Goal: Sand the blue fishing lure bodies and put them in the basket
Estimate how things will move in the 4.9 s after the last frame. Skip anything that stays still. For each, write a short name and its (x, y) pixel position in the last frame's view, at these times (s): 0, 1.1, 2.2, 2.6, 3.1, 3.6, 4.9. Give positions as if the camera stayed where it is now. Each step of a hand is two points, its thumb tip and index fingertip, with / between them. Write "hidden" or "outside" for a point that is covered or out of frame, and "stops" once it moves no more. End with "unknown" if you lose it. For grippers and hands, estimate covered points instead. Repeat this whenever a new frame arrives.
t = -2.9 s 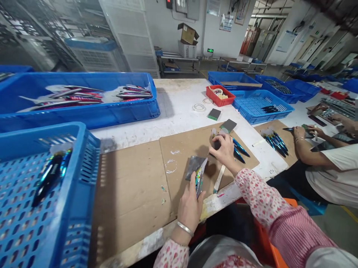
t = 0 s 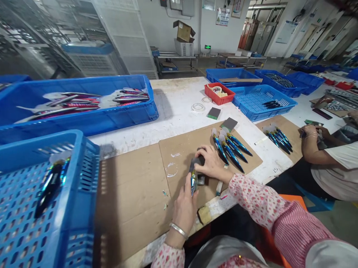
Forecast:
blue fishing lure body: hidden (185, 193) (180, 189) (191, 186) (191, 185) (182, 188) (176, 160)
dark sanding sponge: (201, 160) (203, 160) (202, 151) (201, 164) (203, 148) (207, 149) (207, 152)
right hand: (197, 161)/(198, 155) (193, 168)/(191, 161) (198, 152)/(199, 147) (198, 162)/(199, 157) (197, 156)/(199, 152) (201, 152)/(203, 148) (202, 153)/(204, 149)

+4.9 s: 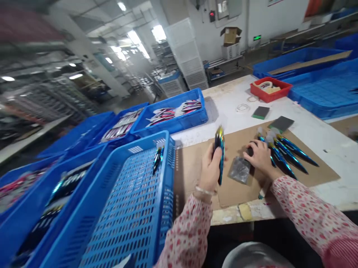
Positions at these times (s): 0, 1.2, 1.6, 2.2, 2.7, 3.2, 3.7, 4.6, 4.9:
blue fishing lure body: (220, 153) (152, 159) (152, 160) stops
blue fishing lure body: (267, 148) (267, 148) (267, 148) (261, 138) (227, 183) (236, 184) stops
dark sanding sponge: (251, 151) (247, 150) (284, 151) (303, 173) (262, 158) (245, 155) (244, 158) (241, 154) (241, 154)
left hand: (220, 147)/(223, 144) (154, 144)/(154, 142) (245, 149)/(244, 142) (257, 129)/(255, 131) (232, 187)/(227, 178) (238, 188)/(234, 182) stops
right hand: (245, 152)/(247, 148) (243, 153)/(245, 148) (277, 149)/(279, 145) (294, 168)/(295, 163) (255, 160)/(255, 155) (241, 157)/(241, 153) (240, 160)/(241, 156) (240, 162)/(239, 158) (240, 162)/(239, 158)

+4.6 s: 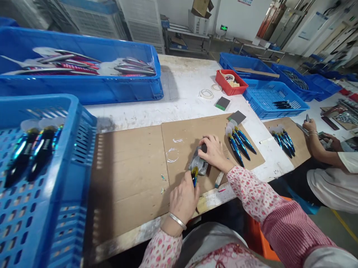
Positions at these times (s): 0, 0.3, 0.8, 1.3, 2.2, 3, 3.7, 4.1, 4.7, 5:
dark sanding sponge: (204, 148) (203, 147) (202, 162) (203, 155) (211, 144) (216, 145) stops
tape-wrapped scraping knife: (219, 179) (219, 179) (219, 179) (219, 179) (219, 179) (217, 176) (226, 168) (223, 169) (224, 165) (223, 165)
right hand: (200, 157)/(200, 152) (200, 156)/(199, 152) (199, 160)/(197, 156) (199, 160)/(198, 154) (206, 143)/(208, 140) (228, 177)/(222, 176) (214, 165)/(212, 168) (208, 166)/(210, 170) stops

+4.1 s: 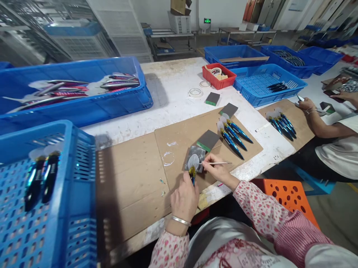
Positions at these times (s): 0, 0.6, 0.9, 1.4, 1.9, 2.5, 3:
tape-wrapped scraping knife: (217, 163) (217, 159) (216, 159) (216, 158) stops

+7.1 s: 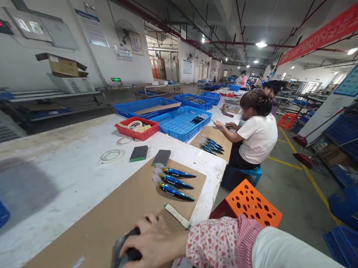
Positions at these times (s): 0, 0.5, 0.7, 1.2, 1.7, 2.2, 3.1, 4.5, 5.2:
dark sanding sponge: (131, 246) (128, 233) (133, 249) (134, 234) (139, 244) (131, 234) (131, 230) (120, 244) (120, 247)
right hand: outside/(116, 251) outside/(118, 246) outside/(117, 254) (125, 257)/(128, 243) (127, 250)/(128, 240) (127, 248)/(129, 238) (129, 247)/(129, 238) (112, 262)/(110, 250) (115, 261)/(110, 253)

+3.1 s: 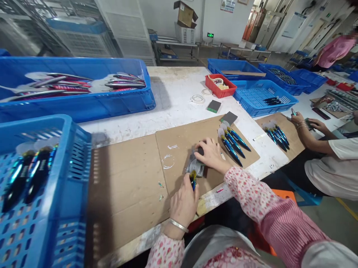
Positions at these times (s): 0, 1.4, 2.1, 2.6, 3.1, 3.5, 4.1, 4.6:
blue fishing lure body: (193, 182) (178, 180) stops
dark sanding sponge: (200, 150) (193, 153) (193, 154) (189, 154) (202, 152) (202, 152) (184, 154) (198, 151)
left hand: (195, 186)/(190, 176) (180, 181)/(181, 177) stops
right hand: (197, 158)/(198, 154) (188, 158)/(189, 151) (189, 158)/(189, 153) (186, 159)/(186, 152) (194, 157)/(192, 151) (193, 157)/(191, 151) (183, 159)/(183, 152) (190, 156)/(189, 150)

